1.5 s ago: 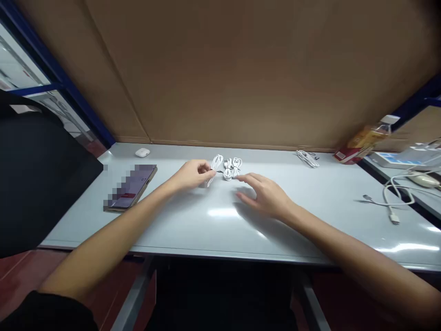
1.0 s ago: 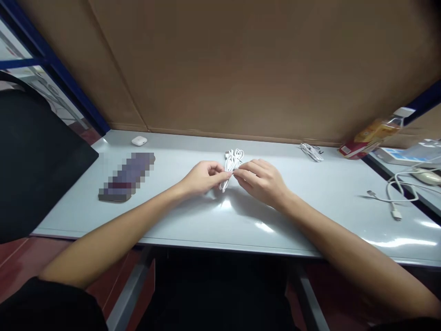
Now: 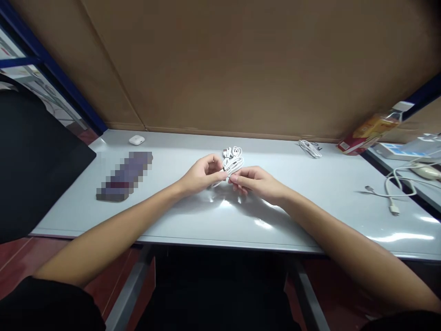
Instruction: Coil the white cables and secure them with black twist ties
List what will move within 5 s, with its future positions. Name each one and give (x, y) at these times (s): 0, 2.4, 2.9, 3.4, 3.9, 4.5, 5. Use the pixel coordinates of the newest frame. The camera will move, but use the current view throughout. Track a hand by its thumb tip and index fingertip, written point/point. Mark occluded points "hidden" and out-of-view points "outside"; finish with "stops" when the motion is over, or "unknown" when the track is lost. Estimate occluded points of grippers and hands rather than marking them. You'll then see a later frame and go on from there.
coiled white cable: (231, 171) (267, 193) (295, 187) stops
coiled white cable: (227, 154) (227, 154) (225, 159) (220, 163) (237, 168) (237, 173) (235, 174)
black twist tie: (229, 177) (275, 158) stops
black twist tie: hidden hidden hidden (219, 164) (235, 168) (238, 170) (232, 175)
left hand: (229, 175)/(219, 170) (225, 179)/(231, 168) (221, 174)/(224, 167) (218, 168)/(215, 169) (232, 176)/(230, 178) (236, 186)/(237, 179) (235, 177)/(238, 169)
right hand: (230, 178)/(236, 190) (253, 197)/(268, 200) (277, 187)/(279, 180) (244, 181)/(245, 184) (239, 173)/(236, 178) (242, 173)/(241, 179) (240, 178)/(240, 187)

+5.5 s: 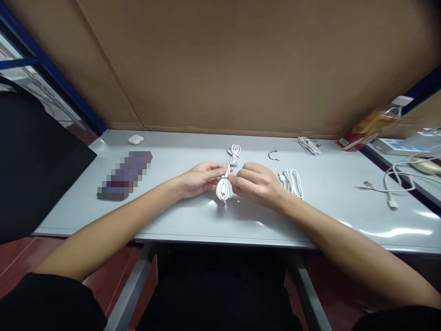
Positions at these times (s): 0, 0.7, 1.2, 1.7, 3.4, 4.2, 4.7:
coiled white cable: (225, 185) (228, 181) (225, 184) (219, 180) (224, 185) (245, 192) (283, 177)
black twist tie: (225, 177) (228, 176) (224, 181) (226, 174) hidden (274, 154) (274, 154)
left hand: (232, 169)/(234, 174) (232, 166)/(226, 167) (230, 172)/(215, 170) (224, 163)/(219, 164) (216, 186)/(225, 182) (233, 196)/(229, 194) (231, 193)/(229, 194)
right hand: (233, 179)/(233, 188) (234, 177)/(231, 182) (230, 182)/(229, 189) (233, 173)/(233, 178) unknown

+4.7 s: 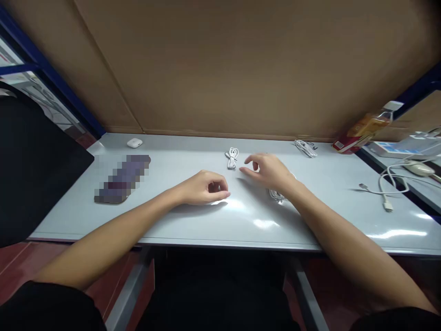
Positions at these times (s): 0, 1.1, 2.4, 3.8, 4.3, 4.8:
coiled white cable: (232, 158) (225, 177) (224, 177) (224, 178) (222, 185) (227, 200)
black twist tie: (232, 159) (226, 179) (228, 173) (227, 173) (231, 172) (231, 166)
left hand: (229, 195)/(226, 197) (228, 183)/(216, 187) (229, 172)/(229, 177) (227, 173)/(229, 176) (230, 181)/(230, 174) (231, 187)/(232, 174)
right hand: (242, 170)/(246, 171) (233, 183)/(231, 186) (236, 174)/(232, 179) (236, 175)/(229, 179) (236, 173)/(233, 177) (238, 164)/(236, 168)

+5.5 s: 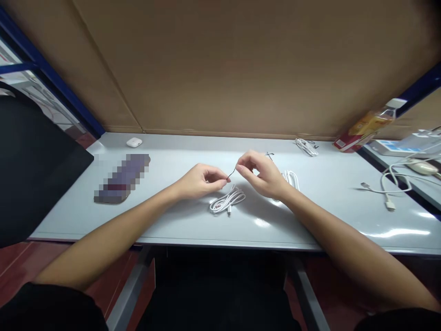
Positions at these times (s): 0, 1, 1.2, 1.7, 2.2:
coiled white cable: (227, 200) (231, 197) (229, 190) (264, 184) (266, 181)
black twist tie: (232, 173) (255, 159) (259, 157) stops
left hand: (227, 184)/(228, 184) (230, 206)/(233, 196) (228, 191)/(227, 190) (215, 160)/(213, 166) (216, 162)/(215, 169)
right hand: (239, 168)/(240, 172) (252, 166)/(252, 166) (230, 193)/(230, 188) (259, 185)/(274, 188) (268, 184)/(262, 182)

